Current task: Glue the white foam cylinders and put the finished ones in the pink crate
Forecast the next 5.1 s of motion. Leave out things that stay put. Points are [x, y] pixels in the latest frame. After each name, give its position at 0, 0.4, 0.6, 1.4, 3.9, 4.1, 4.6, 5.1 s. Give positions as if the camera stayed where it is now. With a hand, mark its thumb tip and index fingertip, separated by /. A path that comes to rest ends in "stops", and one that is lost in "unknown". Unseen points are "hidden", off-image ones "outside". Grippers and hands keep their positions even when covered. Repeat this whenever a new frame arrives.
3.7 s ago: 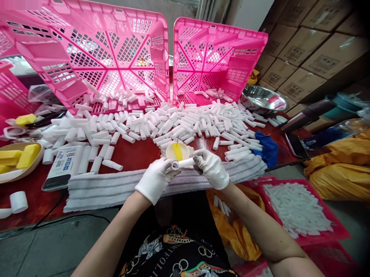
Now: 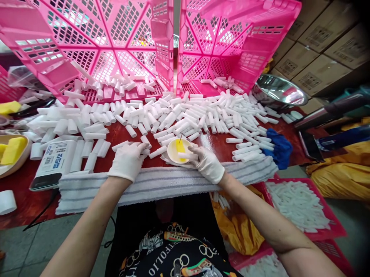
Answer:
white tube sleeve: [146, 142] [144, 142] [162, 156] [180, 170] hidden hidden hidden hidden
left hand: [147, 152]/[148, 146] [151, 150]/[147, 146] [163, 157]/[158, 149] [185, 176]/[183, 167] [139, 134]/[136, 126] [144, 150]/[144, 144] [142, 156]/[139, 148] [156, 143]/[155, 139]

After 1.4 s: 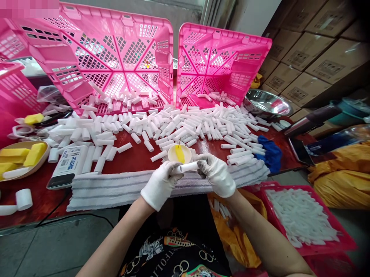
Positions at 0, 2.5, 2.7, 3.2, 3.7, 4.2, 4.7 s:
left hand: [183, 174]/[181, 167] [144, 139]/[141, 133] [148, 153]/[148, 148] [146, 158]/[143, 152] [158, 148]/[157, 144] [155, 131]/[156, 124] [145, 159]/[147, 153]
right hand: [196, 160]/[194, 162] [212, 142]/[212, 145] [203, 159]/[208, 162] [208, 153]/[206, 149] [206, 128]/[205, 129] [201, 118]/[199, 121] [204, 154]/[207, 154]

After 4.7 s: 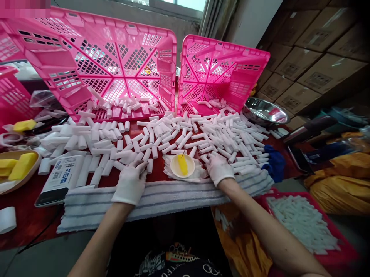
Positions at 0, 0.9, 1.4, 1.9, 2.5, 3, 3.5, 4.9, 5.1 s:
white inner cylinder: hidden [189, 162] [188, 168] [188, 170] [195, 175] [197, 197] [244, 216] hidden hidden
white tube sleeve: hidden hidden [167, 165] [168, 168] [181, 179] [193, 197] [243, 217] hidden hidden
left hand: [147, 170]/[148, 163] [162, 167]/[160, 161] [173, 164]/[170, 161] [174, 168]/[171, 164] [186, 184]/[183, 178] [188, 182]/[190, 195] [163, 168]/[156, 162] [170, 169]/[168, 163] [169, 167]/[166, 161]
right hand: [207, 163]/[210, 164] [193, 166]/[190, 162] [191, 170]/[189, 165] [190, 171]/[188, 167] [202, 167]/[200, 174] [202, 190]/[206, 197] [233, 184]/[234, 193] [191, 166]/[188, 162] [190, 169]/[187, 164]

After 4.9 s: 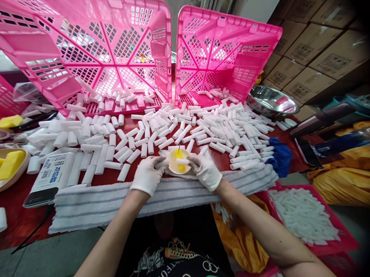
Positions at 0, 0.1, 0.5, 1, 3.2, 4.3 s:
white inner cylinder: [183, 162] [184, 164] [183, 164] [182, 170] hidden hidden
white tube sleeve: hidden hidden hidden hidden [146, 163] [164, 157]
left hand: [167, 166]/[164, 159] [165, 164]/[163, 157] [168, 163]/[165, 158] [167, 167]/[163, 161] [151, 164]/[148, 158] [168, 156]/[166, 153]
right hand: [188, 162]/[185, 157] [187, 165]/[185, 160] [187, 166]/[185, 160] [186, 170]/[187, 168] [202, 162]/[198, 153] unknown

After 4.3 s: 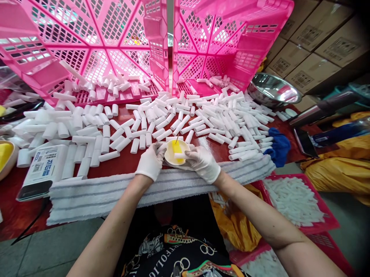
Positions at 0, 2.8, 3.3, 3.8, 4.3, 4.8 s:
white inner cylinder: hidden hidden hidden [209, 149] [180, 144] [182, 151]
white tube sleeve: hidden hidden hidden [154, 143] [161, 145] [161, 146]
left hand: [166, 147]/[163, 145] [163, 156]/[156, 155] [165, 153]/[161, 146] [159, 144]/[152, 139] [164, 147]/[160, 141] [164, 147]/[160, 141]

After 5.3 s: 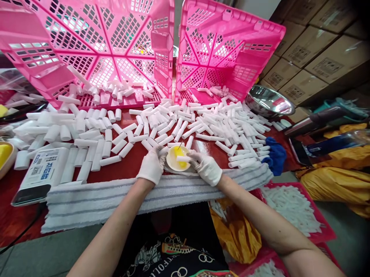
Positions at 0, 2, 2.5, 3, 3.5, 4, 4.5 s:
white inner cylinder: [184, 158] [209, 189] hidden hidden hidden hidden hidden
white tube sleeve: [163, 152] [204, 189] hidden hidden hidden hidden hidden
white inner cylinder: hidden hidden hidden hidden [185, 148] [185, 157] [187, 159]
left hand: [167, 152]/[163, 147] [203, 178]/[201, 181] [148, 149]/[150, 143] unknown

